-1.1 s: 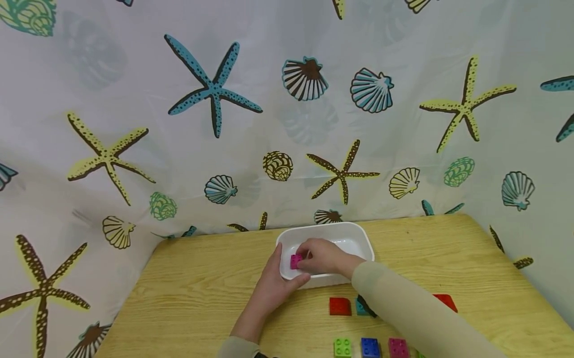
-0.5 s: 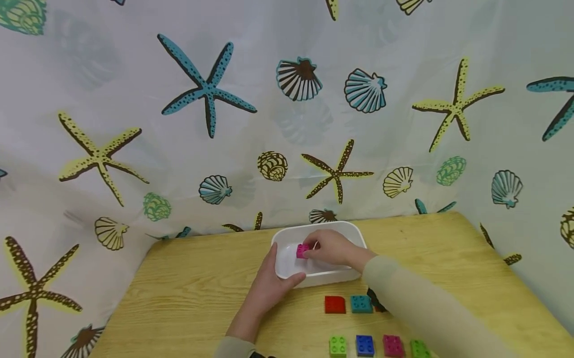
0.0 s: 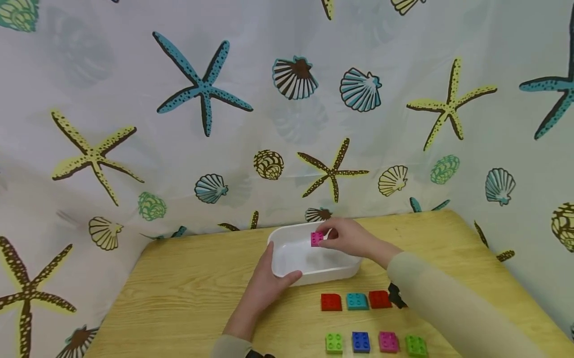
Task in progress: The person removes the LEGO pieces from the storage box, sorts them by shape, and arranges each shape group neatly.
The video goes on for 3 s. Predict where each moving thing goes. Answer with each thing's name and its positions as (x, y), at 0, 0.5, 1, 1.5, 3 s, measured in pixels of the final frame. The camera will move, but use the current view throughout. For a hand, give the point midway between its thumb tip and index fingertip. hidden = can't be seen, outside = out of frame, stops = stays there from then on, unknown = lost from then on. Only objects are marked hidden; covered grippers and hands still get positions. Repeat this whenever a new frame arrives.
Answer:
pink square LEGO brick: (317, 239) (348, 239) (386, 253) (418, 276) (450, 341)
right hand: (299, 234) (328, 234) (362, 247) (391, 266) (420, 322)

